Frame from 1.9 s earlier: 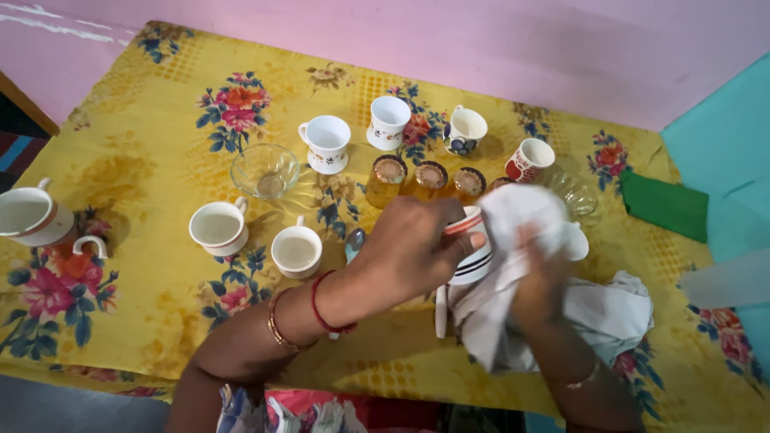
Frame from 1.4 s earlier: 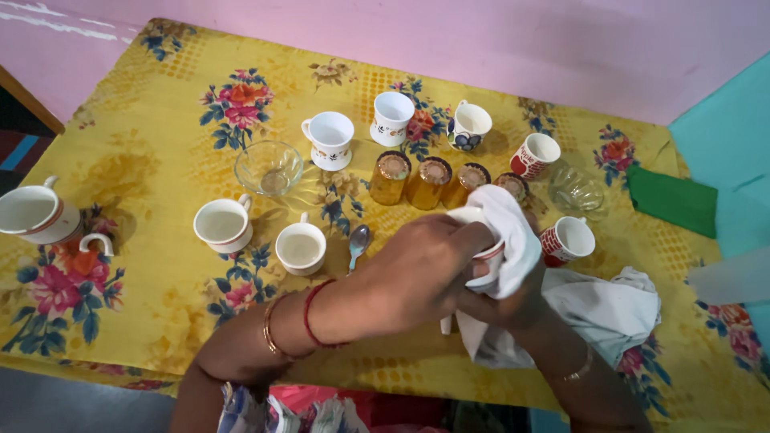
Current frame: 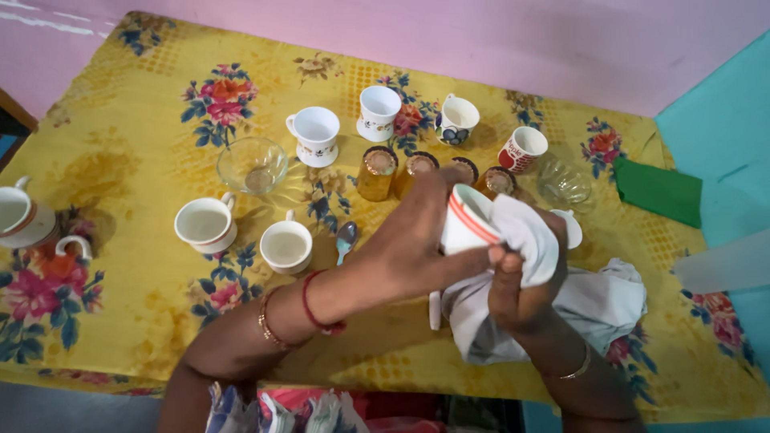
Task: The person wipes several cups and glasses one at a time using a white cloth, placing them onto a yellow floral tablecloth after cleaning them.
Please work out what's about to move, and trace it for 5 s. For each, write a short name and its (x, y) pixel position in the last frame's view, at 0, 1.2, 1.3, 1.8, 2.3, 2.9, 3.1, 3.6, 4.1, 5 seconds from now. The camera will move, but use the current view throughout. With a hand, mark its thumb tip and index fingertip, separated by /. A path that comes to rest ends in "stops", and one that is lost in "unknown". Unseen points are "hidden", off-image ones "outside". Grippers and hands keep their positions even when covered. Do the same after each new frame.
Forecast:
white cup with orange and black stripes: (472, 225) (489, 239) (477, 263) (454, 275) (477, 279) (465, 251) (471, 261) (491, 293) (466, 282) (464, 273)
white cloth: (535, 289) (556, 301) (562, 303) (567, 306) (553, 300) (558, 298) (554, 304) (566, 290) (584, 312) (537, 283)
left hand: (494, 262)/(466, 173) (499, 274)/(487, 185) (480, 258)/(469, 200) (443, 240)/(435, 234) (480, 274)/(467, 260) (466, 274)/(457, 261) (480, 287)/(462, 281) (479, 263)/(480, 276) (480, 223)/(492, 225) (473, 250)/(453, 254)
right hand: (517, 250)/(523, 209) (529, 270)/(478, 227) (485, 329)/(456, 240) (427, 315)/(433, 283) (525, 225)/(494, 229) (440, 287)/(457, 209) (453, 309)/(447, 226) (507, 268)/(504, 224) (429, 314)/(425, 268) (564, 207)/(528, 204)

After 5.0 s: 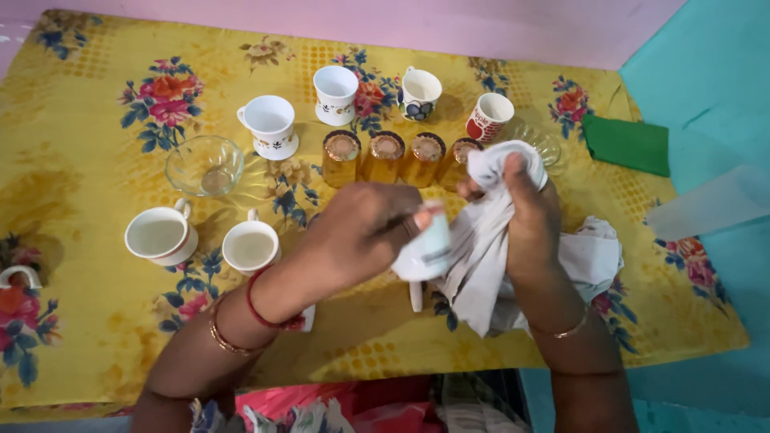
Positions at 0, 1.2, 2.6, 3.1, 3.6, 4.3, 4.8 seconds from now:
white cup with orange and black stripes: (421, 244) (425, 246) (383, 242) (369, 257) (366, 259) (366, 259) hidden
white cup with orange and black stripes: (251, 247) (251, 247) (251, 247) (251, 247) (251, 247) (286, 240) (361, 240)
white cloth: (499, 247) (523, 264) (549, 268) (555, 277) (543, 275) (521, 273) (548, 279)
left hand: (429, 220)/(411, 226) (422, 222)/(426, 231) (386, 268)/(370, 239) (359, 278)/(352, 256) (336, 278)/(328, 225) (294, 266)/(277, 207) (374, 275)/(353, 209)
right hand: (517, 166)/(484, 168) (473, 222)/(449, 185) (680, 212)/(662, 196) (692, 227)/(671, 219) (669, 221)/(654, 219) (614, 225)/(596, 221) (369, 284)/(367, 255)

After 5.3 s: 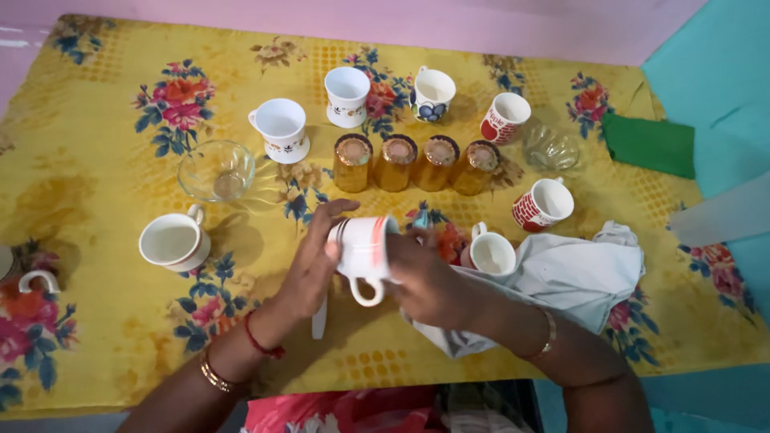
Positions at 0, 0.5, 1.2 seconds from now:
white cup with orange and black stripes: (363, 248) (361, 243) (375, 265)
white cloth: (553, 283) (549, 276) (525, 270)
left hand: (342, 237)/(356, 209) (337, 240)/(355, 214) (373, 277)/(371, 275)
right hand: (377, 293)/(357, 270) (366, 289)/(352, 271) (440, 189)/(413, 207)

